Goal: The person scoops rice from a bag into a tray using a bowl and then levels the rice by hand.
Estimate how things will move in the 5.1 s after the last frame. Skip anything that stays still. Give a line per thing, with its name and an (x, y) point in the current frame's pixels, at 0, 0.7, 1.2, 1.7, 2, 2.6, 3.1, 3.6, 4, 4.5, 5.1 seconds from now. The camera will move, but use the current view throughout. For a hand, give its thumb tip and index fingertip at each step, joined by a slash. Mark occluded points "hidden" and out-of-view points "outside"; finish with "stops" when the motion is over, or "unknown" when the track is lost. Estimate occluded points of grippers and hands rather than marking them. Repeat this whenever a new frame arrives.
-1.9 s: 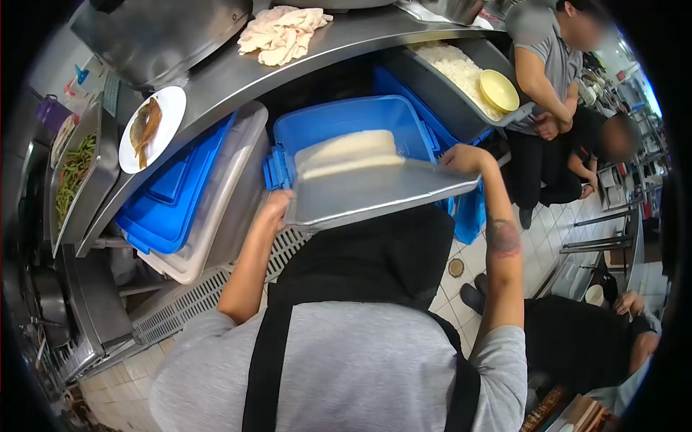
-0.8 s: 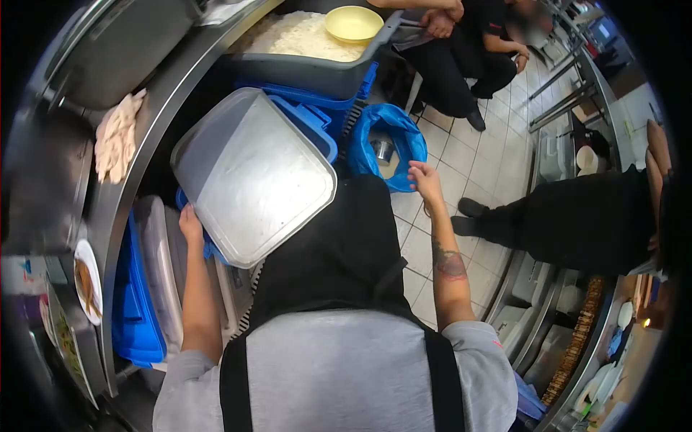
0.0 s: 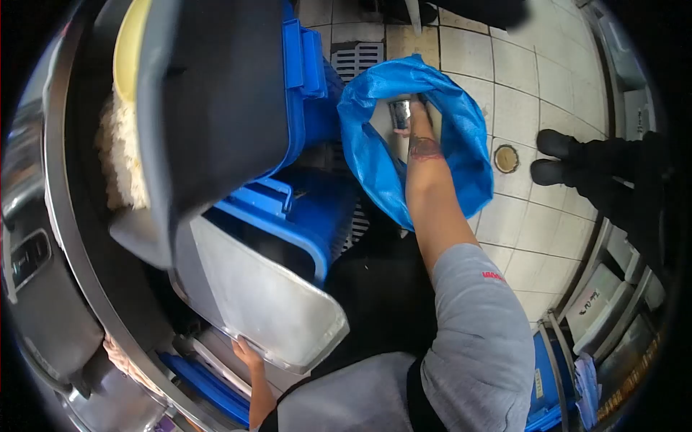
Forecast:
rectangular metal tray: (257, 296) (255, 309) (261, 291) (267, 259) (263, 264) (261, 275) (263, 271) (250, 294) stops
small steel scooping bowl: (402, 114) (410, 129) (415, 144) (419, 138) (393, 179) (190, 327) (127, 398) (487, 209) (420, 146) (411, 156) (403, 164)
blue woven rice bag: (415, 140) (415, 140) (415, 140) (415, 140) (415, 140) (415, 140) (415, 140) (415, 140) (415, 140) (437, 145) (424, 149)
left hand: (239, 337)/(239, 328) (237, 338)/(240, 334) (239, 337)/(242, 330) (240, 334)/(246, 337) (238, 339)/(242, 339) (245, 342)/(246, 344) (244, 341)/(246, 342) (238, 346)/(219, 344) (400, 184)/(361, 188) (391, 221)/(394, 216) (385, 210)/(387, 208)
right hand: (393, 104)/(407, 109) (412, 135)/(398, 129) (426, 141)/(409, 122) (436, 159)/(433, 118) (425, 210)/(414, 137) (212, 314)/(162, 306) (143, 375)/(124, 400) (491, 239)/(504, 196) (438, 147)/(438, 120) (400, 99)/(397, 86) (412, 152)/(398, 142)

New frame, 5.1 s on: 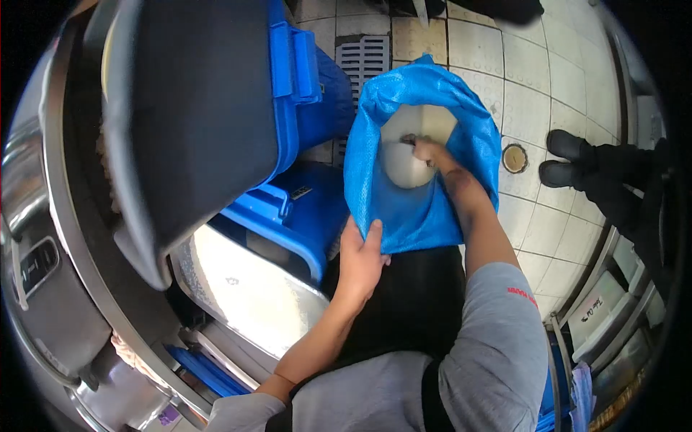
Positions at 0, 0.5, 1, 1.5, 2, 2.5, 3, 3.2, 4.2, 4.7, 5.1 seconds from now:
rectangular metal tray: (247, 292) (247, 292) (253, 282) (254, 278) (255, 291) (257, 287) (259, 281) (255, 286) (267, 278) stops
small steel scooping bowl: (408, 162) (428, 134) (423, 147) (229, 275) (138, 348) (383, 249) hidden hidden hidden hidden hidden
blue woven rice bag: (422, 157) (418, 176) stops
left hand: (379, 219)/(381, 217) (363, 261)/(342, 236) (239, 341)/(226, 339) (259, 342)/(240, 334) (262, 348)/(239, 343) (261, 346)/(240, 340) (261, 345)/(242, 337) (259, 345)/(241, 337) (240, 318)/(222, 313) (309, 350)/(278, 339) (251, 302)/(230, 290)
right hand: (417, 150)/(403, 139) (445, 150)/(445, 121) (442, 217)/(427, 160) (233, 326)/(195, 292) (157, 368)/(136, 385) (357, 353)/(372, 316) (308, 300)/(319, 261) (303, 308)/(288, 291) (337, 319)/(318, 308) stops

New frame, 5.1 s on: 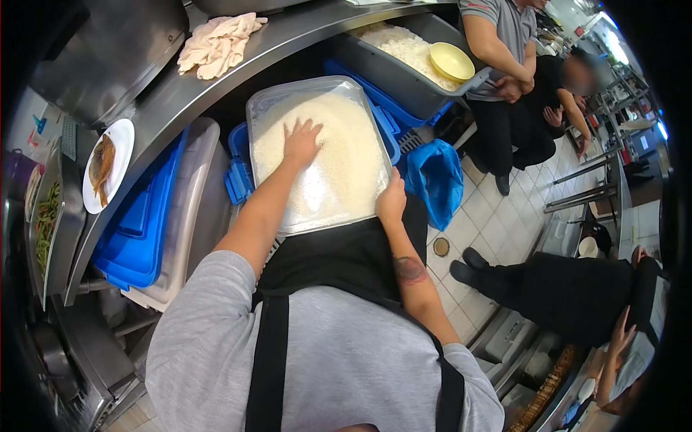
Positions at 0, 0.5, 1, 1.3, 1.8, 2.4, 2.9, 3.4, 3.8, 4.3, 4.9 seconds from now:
left hand: (323, 146)/(323, 127) (361, 191)/(356, 160) (332, 152)/(330, 139) (331, 168)/(325, 166) (308, 147)/(298, 127) (326, 162)/(323, 146) (317, 169)/(314, 139) (339, 188)/(338, 164) (315, 158)/(322, 145) (357, 194)/(361, 170) (318, 161)/(318, 154)

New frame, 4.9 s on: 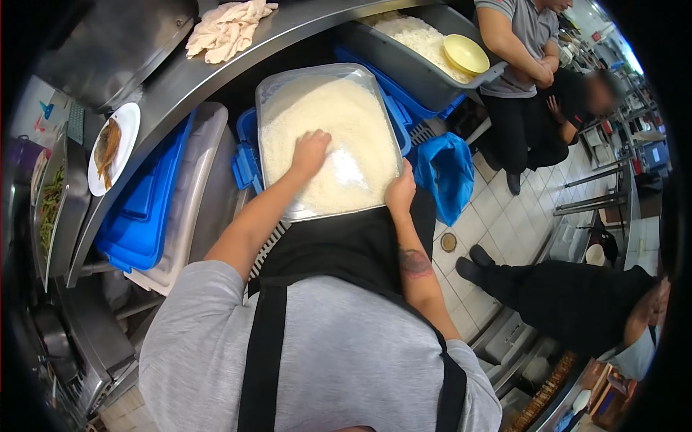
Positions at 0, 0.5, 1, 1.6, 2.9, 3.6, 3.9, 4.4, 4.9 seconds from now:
left hand: (326, 149)/(327, 142) (314, 127)/(308, 127) (325, 128)/(313, 115) (322, 181)/(325, 152) (371, 167)/(380, 150) (335, 158)/(330, 156) (308, 132)/(302, 117) (338, 168)/(338, 150) (321, 148)/(318, 128)

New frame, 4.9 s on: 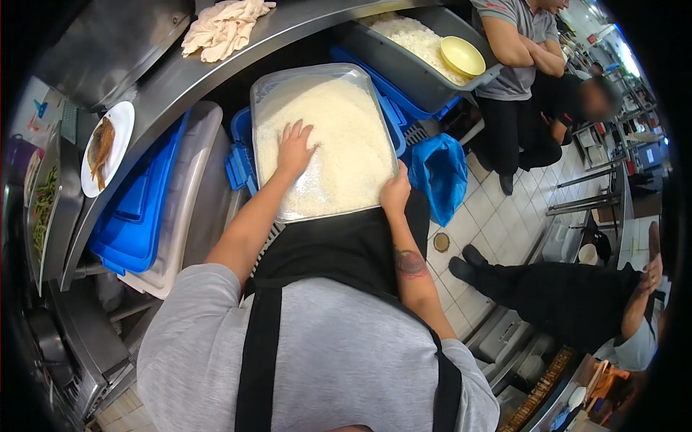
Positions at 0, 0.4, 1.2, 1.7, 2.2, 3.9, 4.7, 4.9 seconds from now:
left hand: (316, 149)/(313, 129) (323, 167)/(329, 160) (352, 169)/(357, 148) (317, 164)/(316, 159) (304, 152)/(302, 138) unknown

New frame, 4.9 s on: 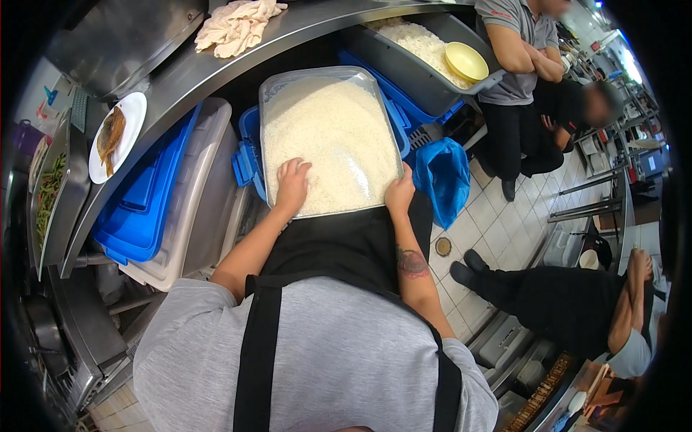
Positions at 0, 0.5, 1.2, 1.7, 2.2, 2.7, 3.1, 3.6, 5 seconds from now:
left hand: (305, 180)/(309, 165) (303, 180)/(310, 165) (306, 139)/(294, 123) (329, 175)/(335, 166) (308, 151)/(304, 137) (309, 169)/(297, 148) (327, 181)/(313, 153) (354, 165)/(360, 146) (390, 157)/(387, 132)

